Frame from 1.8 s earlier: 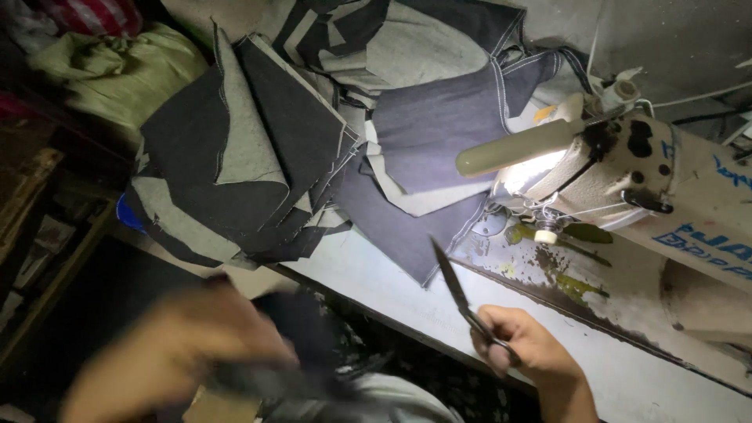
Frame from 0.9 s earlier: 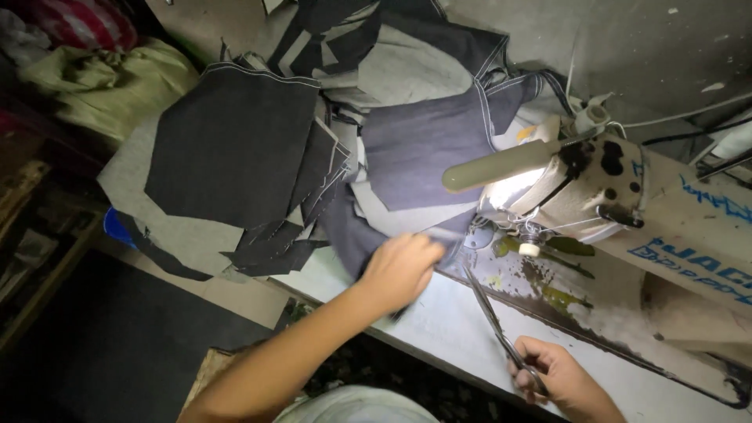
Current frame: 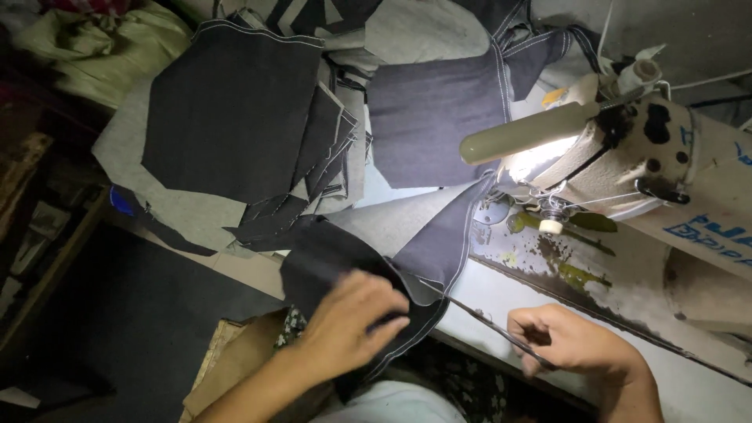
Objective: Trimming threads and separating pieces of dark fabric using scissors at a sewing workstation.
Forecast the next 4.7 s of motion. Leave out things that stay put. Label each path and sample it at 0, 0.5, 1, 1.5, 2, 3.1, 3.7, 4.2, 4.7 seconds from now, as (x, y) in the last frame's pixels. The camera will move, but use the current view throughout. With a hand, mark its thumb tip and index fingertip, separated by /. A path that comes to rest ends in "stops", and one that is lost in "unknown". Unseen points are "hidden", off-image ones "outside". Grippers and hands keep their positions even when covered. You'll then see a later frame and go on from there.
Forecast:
metal scissors: (499, 331) (534, 335) (544, 332) (513, 312) (520, 343) (498, 300) (485, 313) (536, 316) (485, 281)
dark denim pocket piece: (370, 258) (375, 293) (382, 308) (389, 313) (173, 124) (206, 111) stops
dark denim pocket piece: (432, 123) (432, 123) (432, 123) (432, 123) (432, 123) (371, 274) (430, 333) (414, 357) hidden
dark denim pocket piece: hidden hidden (463, 57) (463, 57) (463, 57) (463, 57) (426, 224) (392, 258) (369, 307)
left hand: (404, 322)/(401, 312) (387, 356)/(386, 361) (379, 367)/(375, 372) (326, 338)/(375, 343) (272, 59)/(288, 10) (440, 346)/(438, 291) (442, 297)/(416, 298) (373, 342)/(403, 346) (352, 378)/(401, 367)
right hand: (538, 359)/(529, 354) (555, 394)/(559, 372) (562, 371)/(595, 348) (559, 348)/(572, 345) (549, 397)/(565, 382) (513, 334)/(534, 314) (528, 358)/(520, 342) (553, 348)/(573, 341) (495, 317)/(503, 300)

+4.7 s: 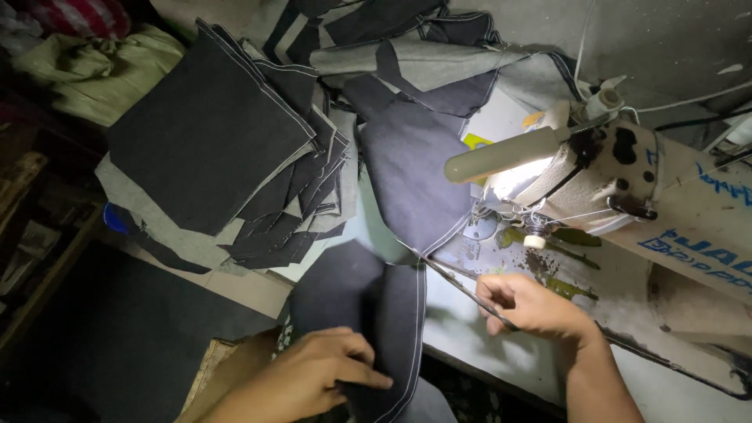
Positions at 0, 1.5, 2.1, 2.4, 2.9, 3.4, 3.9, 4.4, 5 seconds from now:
metal scissors: (472, 296) (530, 338) (439, 357) (414, 313) (444, 328) (481, 298) (481, 296) (490, 315) (510, 335)
dark denim pocket piece: (358, 323) (242, 144) (242, 144) (242, 144) (242, 144) (242, 144) (242, 144) (242, 144) hidden
dark denim pocket piece: (417, 176) (385, 250) (321, 332) (316, 309) (372, 328) (285, 316) hidden hidden hidden
dark denim pocket piece: hidden (397, 217) (397, 217) (397, 217) (403, 236) (368, 294) (353, 299) (351, 330) (197, 128)
left hand: (342, 395)/(390, 383) (398, 289)/(417, 299) (347, 330)/(349, 336) (350, 343)/(343, 337) (396, 302)/(394, 293) (367, 357)/(397, 362) (327, 377)/(359, 378) (284, 391)/(337, 400) (340, 116)/(382, 79)
right hand: (482, 331)/(490, 315) (556, 381)/(542, 374) (475, 391)/(459, 401) (451, 351)/(425, 354) (455, 381)/(470, 366) (492, 317)/(496, 326) (508, 341)/(514, 313) (507, 361)/(519, 335) (524, 371)/(527, 369)

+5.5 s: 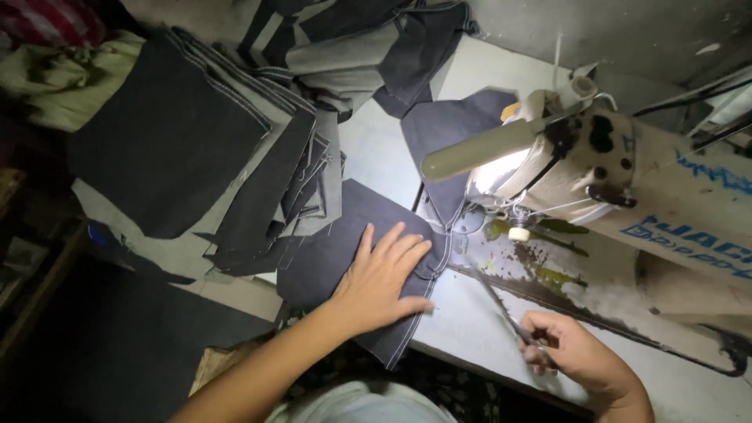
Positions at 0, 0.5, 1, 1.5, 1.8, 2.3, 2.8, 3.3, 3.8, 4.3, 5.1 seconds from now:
metal scissors: (511, 323) (545, 266) (563, 289) (563, 289) (563, 289) (563, 289) (563, 289) (563, 289) (559, 286) (543, 322) (447, 318)
dark denim pocket piece: (353, 264) (360, 257) (371, 242) (396, 247) (381, 256) (367, 247) (381, 263) (357, 267) (353, 275) (333, 278) (344, 302)
left hand: (433, 308)/(427, 243) (372, 323)/(416, 311) (372, 216)/(384, 215) (417, 220)/(421, 207) (413, 244)/(411, 239) (356, 210)/(350, 214) (382, 243)/(379, 244) (355, 350)/(357, 356) (428, 315)/(436, 270) (393, 322)/(406, 294) (394, 293)/(417, 243)
right hand: (517, 347)/(529, 350) (544, 308)/(543, 296) (421, 257)/(425, 247) (433, 251)/(438, 251) (434, 255)/(437, 256) (432, 257)/(439, 259) (403, 257)/(397, 226) (477, 271)/(485, 230) (567, 325)/(573, 314) (544, 342)/(544, 348) (490, 357)/(475, 349)

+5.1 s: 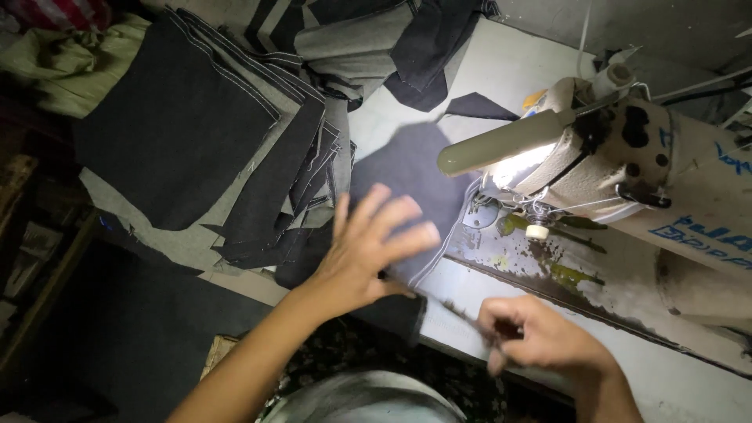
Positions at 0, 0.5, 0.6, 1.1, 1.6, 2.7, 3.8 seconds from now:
metal scissors: (464, 317) (526, 319) (518, 320) (507, 317) (503, 337) (521, 327) (514, 289)
dark denim pocket piece: (358, 300) (310, 315) (308, 318) hidden hidden hidden hidden
dark denim pocket piece: (414, 194) (364, 289) (365, 289) (362, 307) (363, 306) (180, 126) (180, 126)
dark denim pocket piece: hidden (420, 172) (420, 172) (420, 172) (420, 172) (430, 223) (388, 307)
left hand: (407, 288)/(434, 239) (361, 359)/(398, 374) (358, 361)/(396, 373) (335, 371)/(374, 386) (332, 377)/(374, 390) (455, 152)/(467, 140) (396, 304)/(386, 294)
right hand: (506, 355)/(490, 347) (543, 353)/(567, 347) (531, 350)/(550, 338) (520, 352)/(541, 333) (553, 378)/(553, 360) (528, 359)/(540, 366) (513, 319)/(533, 323)

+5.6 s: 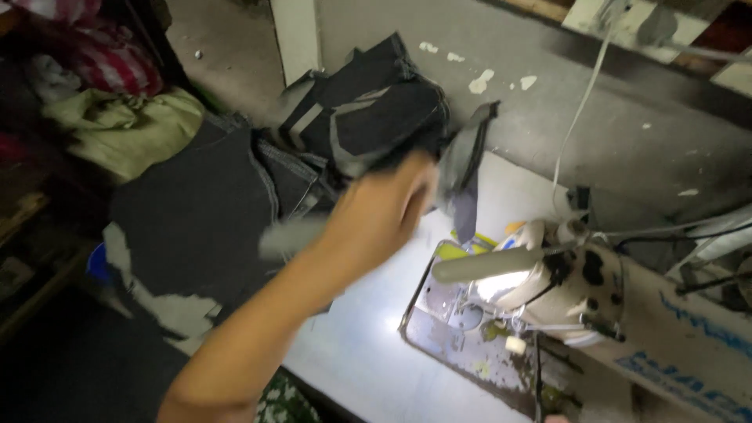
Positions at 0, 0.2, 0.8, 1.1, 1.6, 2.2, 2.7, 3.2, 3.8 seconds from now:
metal scissors: hidden hidden outside (402, 418) (426, 387) (415, 401) outside outside (437, 389)
dark denim pocket piece: (394, 159) (337, 325) (331, 397) (342, 314) (321, 329) outside (203, 228) stops
dark denim pocket piece: hidden (354, 398) (354, 398) (354, 398) (354, 398) (354, 398) (354, 398) (329, 414) (349, 420)
left hand: (419, 197)/(419, 198) (371, 382)/(379, 383) (360, 305)/(348, 330) (337, 334)/(346, 348) (271, 394)/(280, 409) outside/(152, 402) (317, 266)/(328, 246) outside (394, 380)/(401, 311)

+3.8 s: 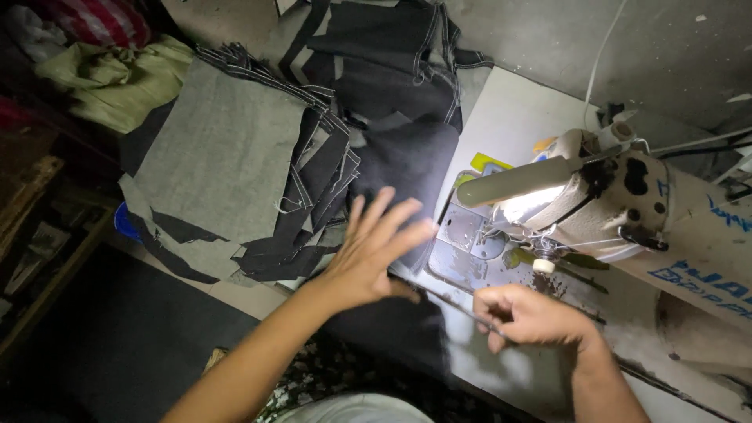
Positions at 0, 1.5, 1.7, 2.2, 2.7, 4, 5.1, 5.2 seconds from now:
metal scissors: (464, 310) (463, 321) (498, 339) (511, 335) (497, 314) (472, 332) (476, 312) (489, 313)
dark denim pocket piece: (382, 335) (316, 380) (310, 357) (250, 148) stops
dark denim pocket piece: hidden (409, 244) (409, 244) (409, 244) (400, 306) (411, 342) (353, 363) (281, 375)
left hand: (422, 301)/(426, 236) (267, 388)/(267, 389) (202, 332)/(218, 311) (408, 196)/(416, 189) (389, 323)/(386, 322) (402, 293)/(433, 281) (269, 396)/(341, 388) (220, 336)/(272, 303)
right hand: (496, 337)/(495, 329) (488, 388)/(479, 359) (503, 402)/(513, 383) (520, 385)/(518, 371) (499, 341)/(524, 340) (508, 381)/(508, 358) (490, 360)/(497, 336) (499, 362)/(510, 341)

